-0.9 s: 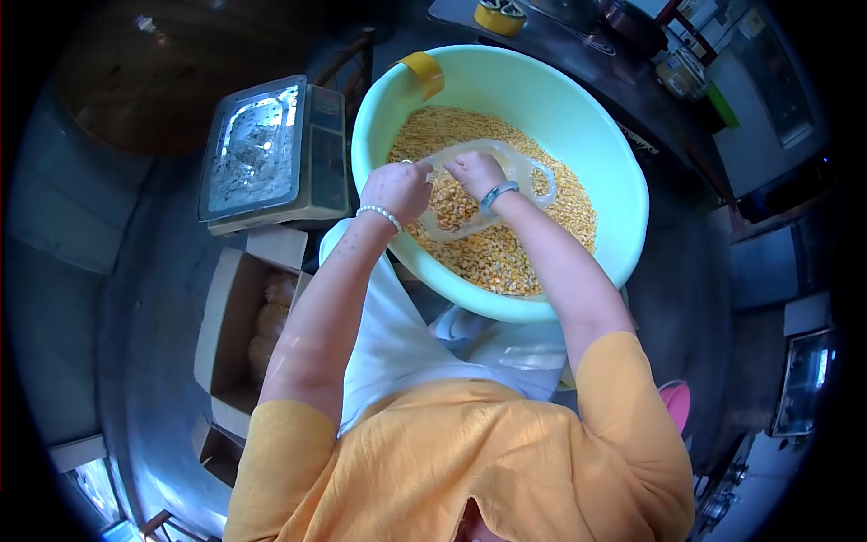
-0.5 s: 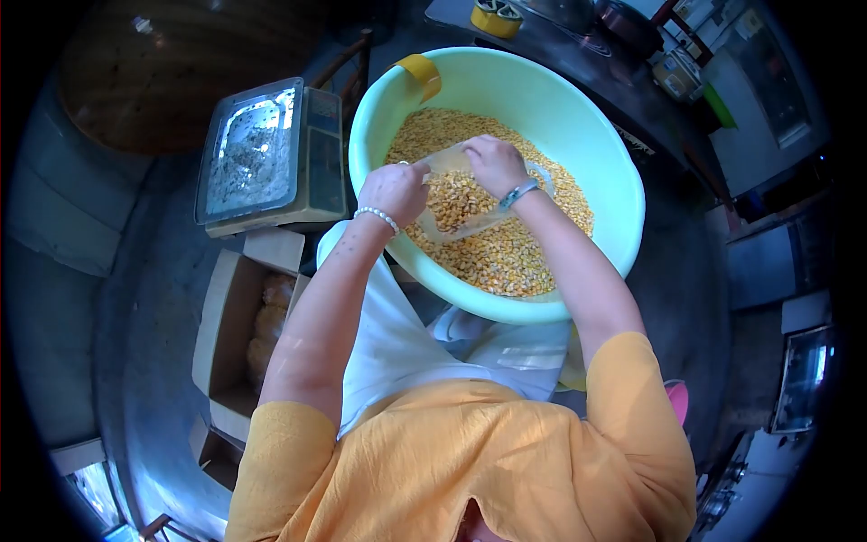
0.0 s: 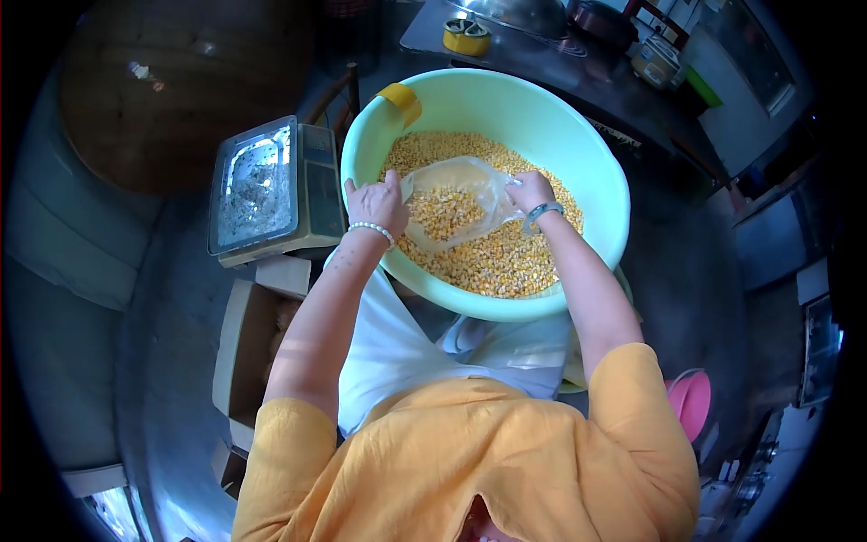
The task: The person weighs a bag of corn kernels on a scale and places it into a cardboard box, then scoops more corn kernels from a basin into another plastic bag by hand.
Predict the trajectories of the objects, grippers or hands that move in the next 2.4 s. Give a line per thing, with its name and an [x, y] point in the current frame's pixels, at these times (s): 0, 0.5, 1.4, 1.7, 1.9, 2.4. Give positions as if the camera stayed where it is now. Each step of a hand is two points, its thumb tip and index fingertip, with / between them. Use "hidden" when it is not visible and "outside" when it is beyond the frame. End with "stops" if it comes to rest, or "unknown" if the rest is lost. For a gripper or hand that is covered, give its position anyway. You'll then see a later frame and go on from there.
clear plastic bag of corn kernels: [452, 203] [456, 189] [459, 178] [432, 141] [369, 108] [226, 137]
left hand: [399, 206]/[392, 182] [392, 172]/[394, 175] [396, 148]/[410, 157] [349, 105]/[377, 112] [267, 72]/[296, 70] [159, 140]/[175, 133]
right hand: [503, 187]/[512, 188] [506, 126]/[498, 139] [508, 104]/[498, 112] [489, 54]/[480, 67] [433, 7]/[425, 23] [256, 55]/[253, 68]

